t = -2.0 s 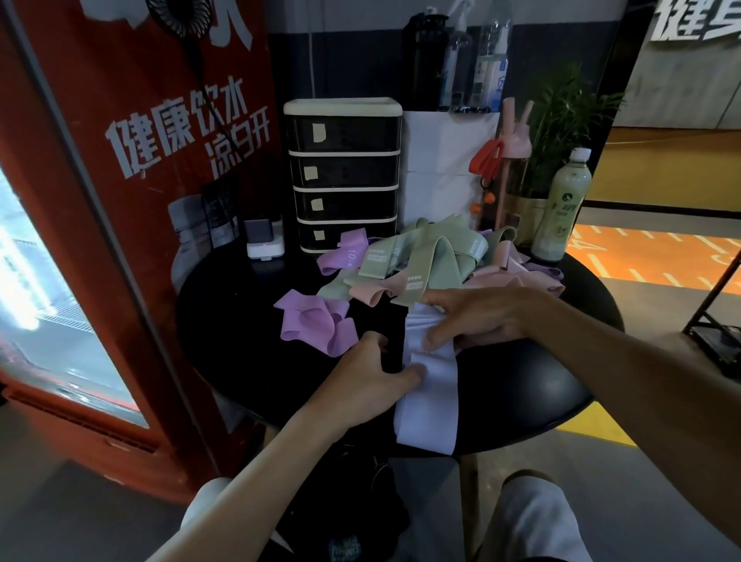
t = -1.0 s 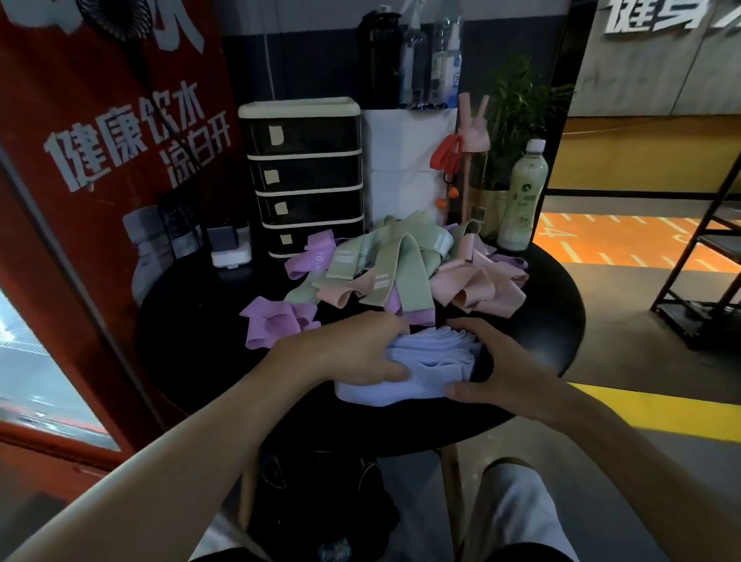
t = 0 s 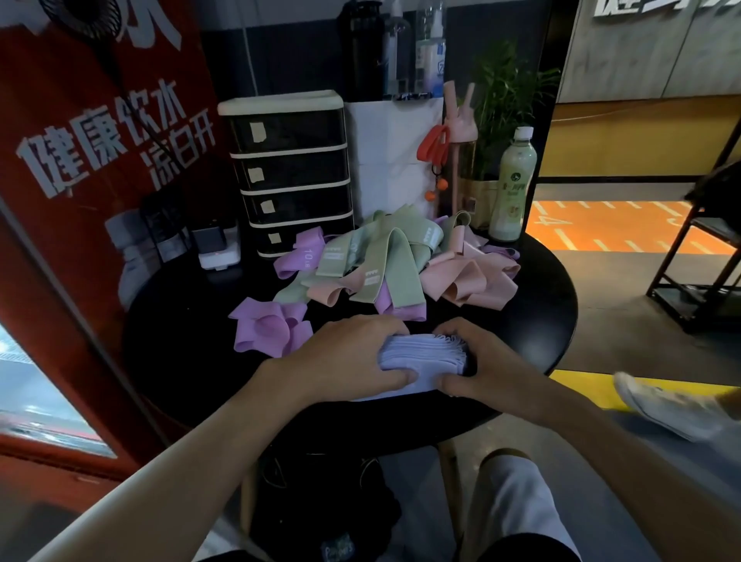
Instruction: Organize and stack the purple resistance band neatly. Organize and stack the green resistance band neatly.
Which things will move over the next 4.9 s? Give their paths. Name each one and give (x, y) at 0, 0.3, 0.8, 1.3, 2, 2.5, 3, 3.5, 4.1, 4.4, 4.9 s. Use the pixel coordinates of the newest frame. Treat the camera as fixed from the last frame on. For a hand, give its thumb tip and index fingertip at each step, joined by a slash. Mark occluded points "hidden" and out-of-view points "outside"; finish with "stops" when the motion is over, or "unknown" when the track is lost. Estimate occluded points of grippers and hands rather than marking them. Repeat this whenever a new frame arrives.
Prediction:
stack of lavender-blue resistance bands: (415, 364) (397, 329) (222, 280) (128, 272) (134, 270) (135, 272) (129, 273) (112, 272) stops
left hand: (417, 372)/(414, 339) (423, 337)/(406, 318) (262, 243)/(262, 243) (162, 246)/(155, 243) (160, 263)/(152, 257) (144, 268)/(135, 255) (158, 287)/(164, 278) (163, 300)/(164, 288) (232, 311)/(237, 304) (237, 308)/(248, 316) (231, 304)/(243, 302)
right hand: (435, 381)/(430, 340) (419, 336)/(423, 269) (273, 305)/(272, 288) (177, 305)/(200, 282) (165, 314)/(171, 274) (175, 316)/(161, 286) (175, 315)/(169, 282) (172, 310)/(164, 271) (277, 347)/(274, 334) (285, 351)/(281, 343) (292, 342)/(287, 342)

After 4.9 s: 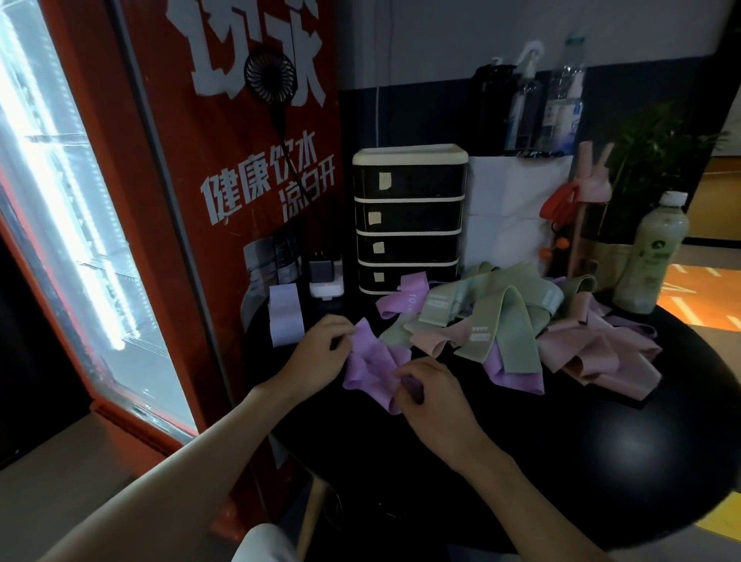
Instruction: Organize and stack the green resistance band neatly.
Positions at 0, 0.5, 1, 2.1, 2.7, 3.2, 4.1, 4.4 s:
purple 10 lb resistance band: (375, 365) (390, 324) (422, 307) (503, 442) (511, 449) stops
purple 10 lb resistance band: (512, 374) (512, 374) (512, 374) (512, 374) (512, 374) (509, 374) (536, 294) (542, 261)
left hand: (342, 339)/(351, 339) (375, 243)/(391, 234) (392, 175)/(381, 145) (378, 399)/(381, 389) (419, 424)/(406, 423) (469, 439)/(469, 439) (487, 352)/(488, 352) (553, 199)/(531, 173)
right hand: (402, 392)/(394, 390) (394, 294)/(399, 267) (423, 267)/(422, 253) (612, 441)/(606, 437) (608, 443)/(604, 438) (534, 377)/(566, 409) (596, 249)/(600, 232) (587, 194)/(596, 171)

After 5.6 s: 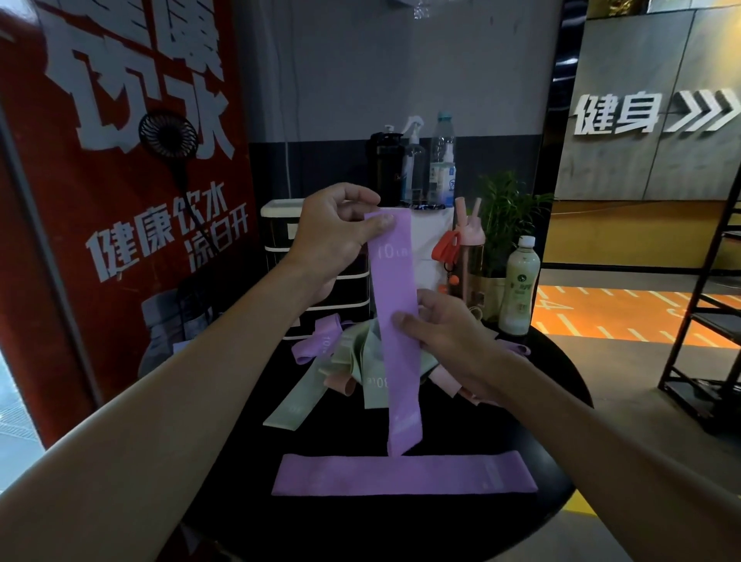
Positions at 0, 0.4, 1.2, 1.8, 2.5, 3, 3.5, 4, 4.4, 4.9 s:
purple 10 lb resistance band: (397, 330) (378, 326) (406, 456) (407, 474) (405, 473) (396, 477) (407, 477) stops
purple 10 lb resistance band: (318, 340) (318, 340) (318, 340) (318, 340) (318, 340) (318, 340) (322, 338) (322, 337) (303, 323) (322, 343)
left hand: (388, 222)/(378, 207) (337, 226)/(328, 219) (287, 431)/(274, 442) (290, 464)/(284, 466) (317, 475)/(311, 464) (315, 456)/(309, 458) (301, 343)/(300, 343) (305, 338)/(307, 340) (306, 294)/(309, 297) (327, 288)/(334, 289)
right hand: (396, 315)/(389, 311) (406, 392)/(397, 376) (511, 444)/(517, 434) (515, 457)/(516, 440) (498, 475)/(499, 468) (386, 405)/(392, 382) (371, 420)/(377, 393) (372, 420)/(377, 396) (373, 414)/(378, 395) (370, 301)/(350, 326)

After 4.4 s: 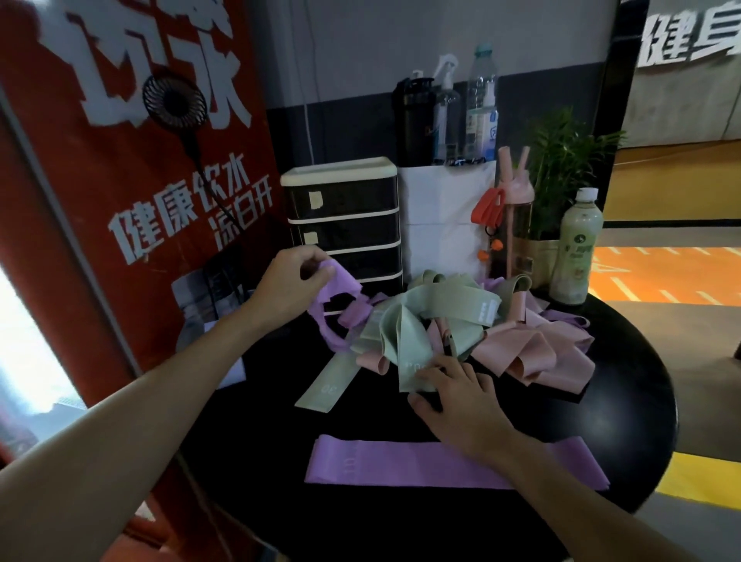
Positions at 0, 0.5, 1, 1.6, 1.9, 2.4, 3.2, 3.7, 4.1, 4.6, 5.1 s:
purple 10 lb resistance band: (329, 299) (347, 322) (395, 326) (391, 323) (393, 328) (391, 346) (445, 449) (444, 460) stops
left hand: (330, 268)/(333, 271) (350, 260)/(358, 261) (384, 247)/(366, 216) (372, 184)/(374, 201) (342, 179)/(343, 205) (279, 229)/(283, 256) (315, 427)/(303, 453) (323, 442)/(307, 463) (326, 453)/(307, 466) (363, 484)/(368, 457) (366, 484)/(366, 454)
right hand: (409, 395)/(414, 374) (400, 273)/(379, 302) (413, 254)/(416, 240) (397, 284)/(391, 287) (383, 325)/(377, 308) (451, 398)/(443, 383) (568, 435)/(573, 422) (569, 434)/(568, 420) (572, 443)/(564, 423) (547, 463)/(538, 450) (549, 467)/(543, 455)

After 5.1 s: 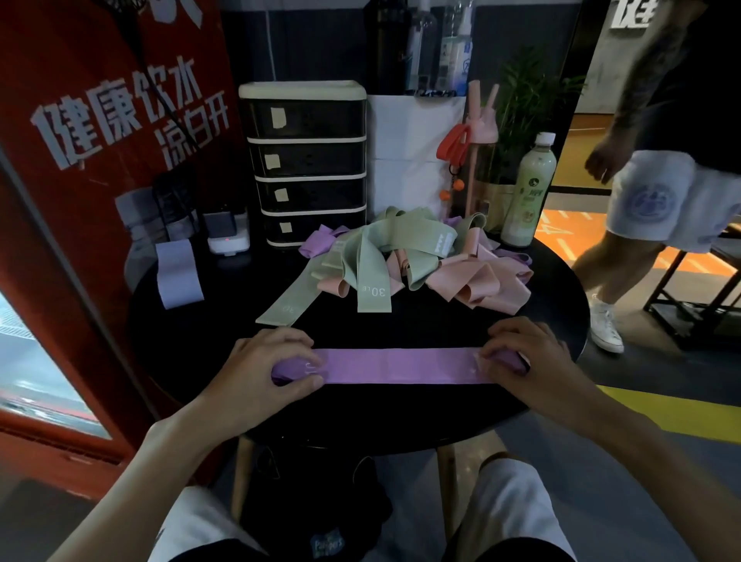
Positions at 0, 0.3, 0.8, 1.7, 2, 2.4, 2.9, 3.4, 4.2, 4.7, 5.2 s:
purple 10 lb resistance band: (317, 241) (317, 241) (305, 242) (306, 222) (308, 200) (349, 249) (347, 238) (378, 235) (379, 218) (376, 274) (394, 356)
left hand: (324, 376)/(325, 357) (289, 303)/(293, 302) (291, 308)/(291, 298) (287, 302)/(288, 294) (276, 259)/(274, 246) (316, 185)/(320, 186) (344, 142)/(362, 122) (351, 126)/(353, 101) (292, 116)/(295, 115) (236, 213)/(239, 225) (271, 334)/(266, 345)
right hand: (483, 367)/(478, 358) (416, 324)/(412, 322) (311, 248)/(306, 240) (299, 208)/(302, 213) (314, 168)/(304, 166) (343, 155)/(333, 151) (387, 186)/(379, 159) (376, 160)/(378, 144) (395, 236)/(390, 212) (499, 304)/(474, 282) (506, 337)/(504, 320)

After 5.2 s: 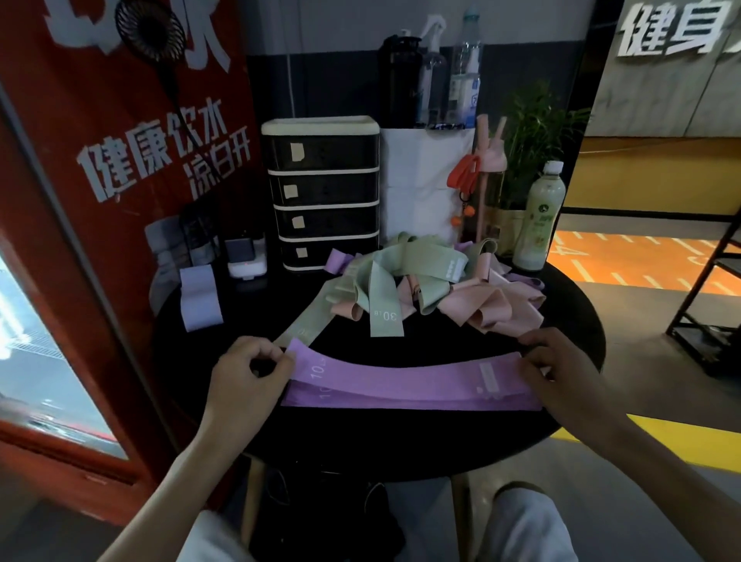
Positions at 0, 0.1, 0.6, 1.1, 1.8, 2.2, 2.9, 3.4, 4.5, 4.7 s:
purple 10 lb resistance band: (338, 262) (338, 262) (338, 262) (338, 262) (338, 262) (338, 262) (334, 260) (333, 227) (361, 268) (377, 233)
left hand: (287, 358)/(283, 369) (290, 362)/(283, 374) (300, 382)/(292, 387) (313, 383)/(311, 361) (291, 328)/(299, 322) (312, 331)/(311, 319) (313, 329)/(312, 316) (299, 293)/(300, 287) (355, 117)/(346, 117) (365, 106)/(378, 122)
right hand: (520, 364)/(517, 346) (521, 365)/(520, 352) (527, 371)/(518, 369) (507, 377)/(503, 372) (474, 373)/(470, 375) (352, 270)/(350, 272) (338, 249)/(335, 253) (337, 199)/(330, 198) (389, 117)/(386, 122) (383, 118)/(377, 126)

